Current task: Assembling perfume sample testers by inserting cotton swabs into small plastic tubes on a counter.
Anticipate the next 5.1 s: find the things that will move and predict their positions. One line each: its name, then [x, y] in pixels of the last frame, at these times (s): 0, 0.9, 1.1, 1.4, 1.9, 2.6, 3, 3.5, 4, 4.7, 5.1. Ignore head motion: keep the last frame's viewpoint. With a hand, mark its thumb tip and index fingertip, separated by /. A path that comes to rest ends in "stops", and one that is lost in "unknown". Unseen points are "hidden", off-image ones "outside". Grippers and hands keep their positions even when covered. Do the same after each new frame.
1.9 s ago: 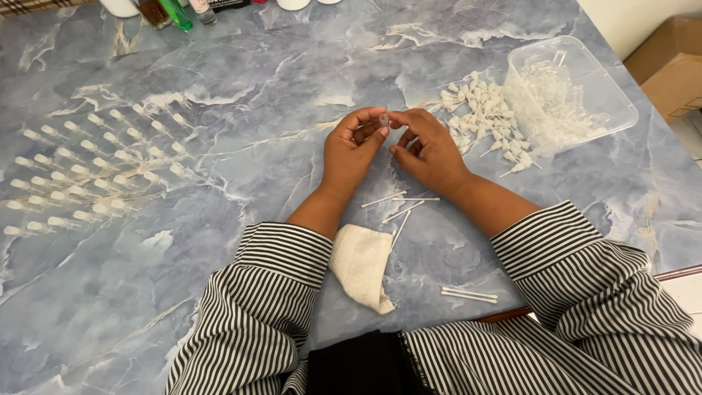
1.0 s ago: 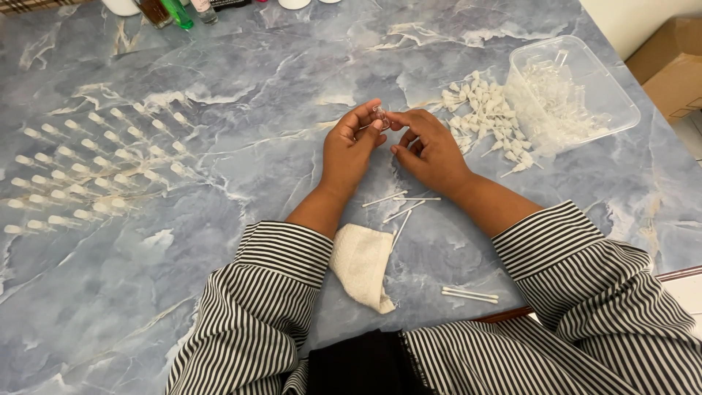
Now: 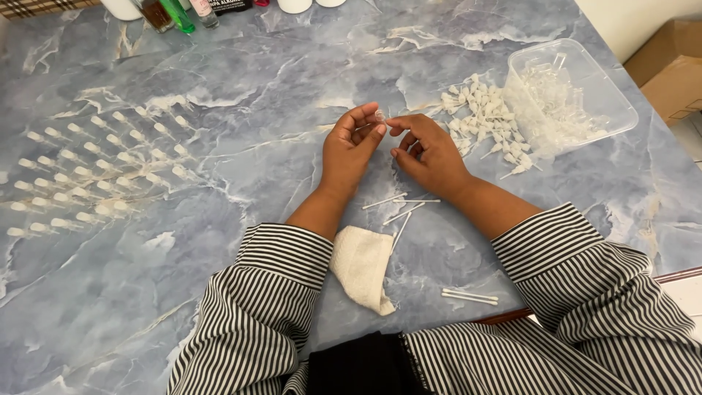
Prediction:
small clear sample tube: [381, 117] [382, 117] [384, 118] [382, 115] [387, 122] [388, 119] [368, 109] [395, 127] [397, 131] [399, 126] [394, 123]
left hand: [382, 127]/[373, 105] [381, 125]/[374, 106] [387, 129]/[375, 109] [378, 124]/[371, 104] [389, 132]/[375, 106] [385, 128]/[378, 106] [364, 115]/[364, 100] [397, 139]/[383, 106] [398, 140]/[388, 111] [396, 135]/[397, 122] [391, 130]/[390, 117]
right hand: [395, 149]/[389, 122] [394, 150]/[388, 123] [394, 150]/[390, 122] [394, 149]/[389, 121] [399, 143]/[395, 110] [401, 140]/[396, 113] [391, 152]/[386, 133] [404, 134]/[401, 121] [403, 137]/[405, 127] [403, 129]/[409, 125] [400, 134]/[401, 122]

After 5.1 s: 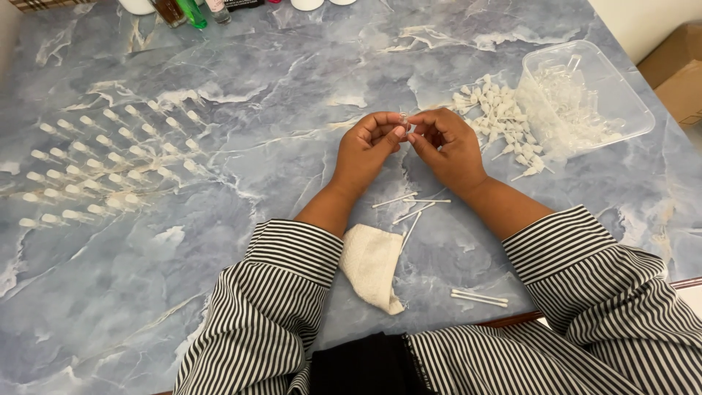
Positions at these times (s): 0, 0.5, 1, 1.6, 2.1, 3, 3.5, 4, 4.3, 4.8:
small clear sample tube: [405, 122] [396, 116] [392, 114] [391, 114] [392, 114] [402, 124] stops
small white cloth: [372, 264] [372, 264] [372, 264] [364, 272] [430, 118] [418, 136] [406, 147] [405, 151] [404, 150] [411, 150]
left hand: [402, 129]/[401, 116] [390, 121]/[393, 107] [391, 121]/[389, 111] [388, 122]/[388, 111] [389, 121]/[389, 109] [403, 133]/[401, 117] stops
right hand: [411, 134]/[411, 121] [405, 142]/[404, 130] [380, 220]/[372, 201] [359, 265]/[357, 252] [445, 113]/[464, 115] [417, 126]/[425, 118] [415, 124]/[412, 113] [412, 126]/[412, 121] stops

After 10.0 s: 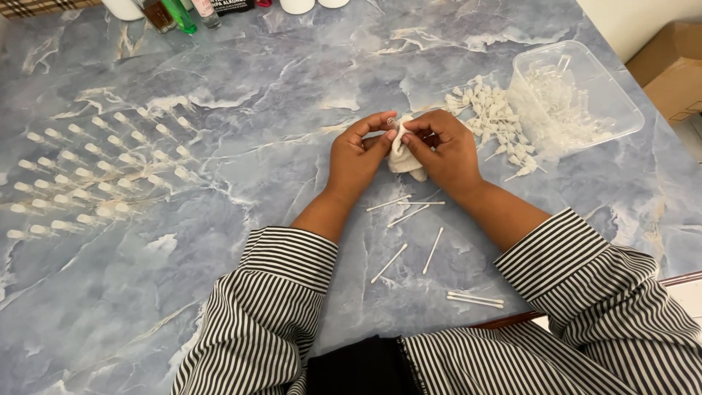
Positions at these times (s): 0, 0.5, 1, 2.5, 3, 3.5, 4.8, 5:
small clear sample tube: [393, 123] [394, 127] [394, 125] [393, 128] [379, 124] [363, 112] [385, 139] [370, 149]
small white cloth: [404, 155] [406, 153] [406, 146] [400, 156] [401, 155] [386, 164] [363, 192] [363, 192]
white cotton swab: [388, 203] [388, 203] [388, 203] [388, 203] [388, 203] [388, 203] [384, 212] [384, 170]
left hand: [394, 132]/[392, 113] [399, 133]/[395, 117] [397, 134]/[396, 114] [396, 133]/[392, 124] [382, 122]/[381, 117] [355, 114]/[354, 103] [389, 146]/[395, 130] [376, 155]/[378, 142]
right hand: [405, 135]/[409, 125] [401, 132]/[402, 121] [407, 131]/[407, 121] [403, 139]/[402, 127] [404, 133]/[407, 120] [396, 154]/[386, 129] [399, 207]/[401, 203] [401, 174]/[403, 167]

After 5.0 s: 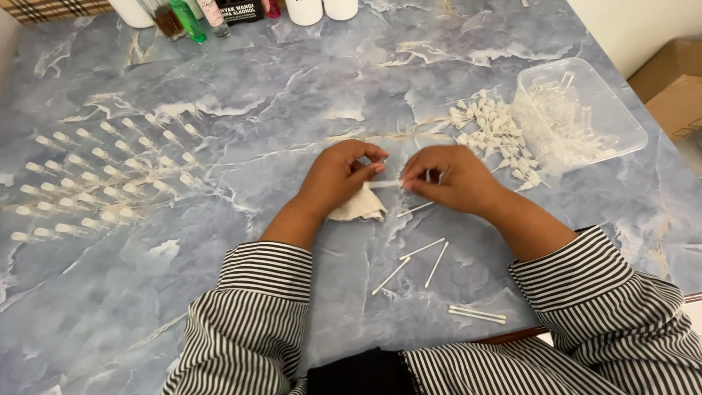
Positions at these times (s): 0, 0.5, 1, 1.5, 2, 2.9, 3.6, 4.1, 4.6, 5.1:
small clear sample tube: [375, 161] [371, 161] [382, 166] [383, 167] [382, 169] [383, 170] [386, 147] [389, 150] stops
white cotton swab: [388, 183] [399, 161] [393, 166] [394, 166] [394, 171] [397, 173] [399, 198] [401, 221] stops
left hand: [381, 168]/[383, 155] [378, 168]/[379, 153] [388, 175]/[389, 156] [385, 173]/[386, 157] [385, 173]/[388, 162] [388, 174]/[388, 162] [389, 154]/[387, 136] [393, 158]/[392, 142] stops
right hand: [405, 187]/[408, 181] [422, 163]/[424, 164] [405, 164]/[411, 172] [406, 165]/[409, 164] [404, 170]/[403, 170] [406, 169]/[404, 169] [389, 203]/[387, 199] [403, 171]/[400, 168] [406, 167]/[400, 151] [404, 170]/[398, 152]

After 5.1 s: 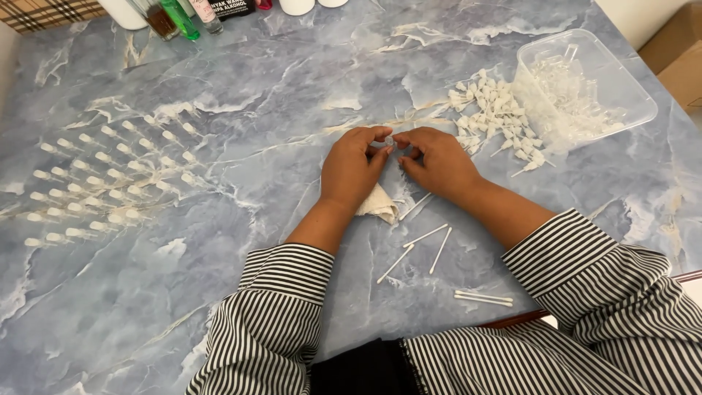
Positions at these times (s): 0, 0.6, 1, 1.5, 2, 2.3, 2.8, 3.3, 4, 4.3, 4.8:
white plastic applicator stopper: hidden hidden hidden hidden hidden [486, 98] [491, 133] [490, 134] [486, 124] [474, 116] [408, 151]
left hand: [386, 149]/[389, 132] [387, 153]/[387, 129] [373, 161]/[373, 128] [372, 167]/[368, 134] [371, 169]/[365, 133] [452, 156]/[461, 131] [480, 153]/[482, 135] [484, 147]/[487, 132] [489, 125]/[498, 121] [476, 119]/[486, 114] [410, 153]/[410, 147]
right hand: [403, 158]/[396, 140] [405, 157]/[399, 136] [409, 158]/[402, 135] [411, 158]/[402, 135] [436, 125]/[430, 103] [490, 103]/[486, 97] [503, 138]/[494, 133] [502, 141]/[492, 132] [483, 128]/[487, 131] [472, 124]/[479, 127] [413, 159]/[412, 154]

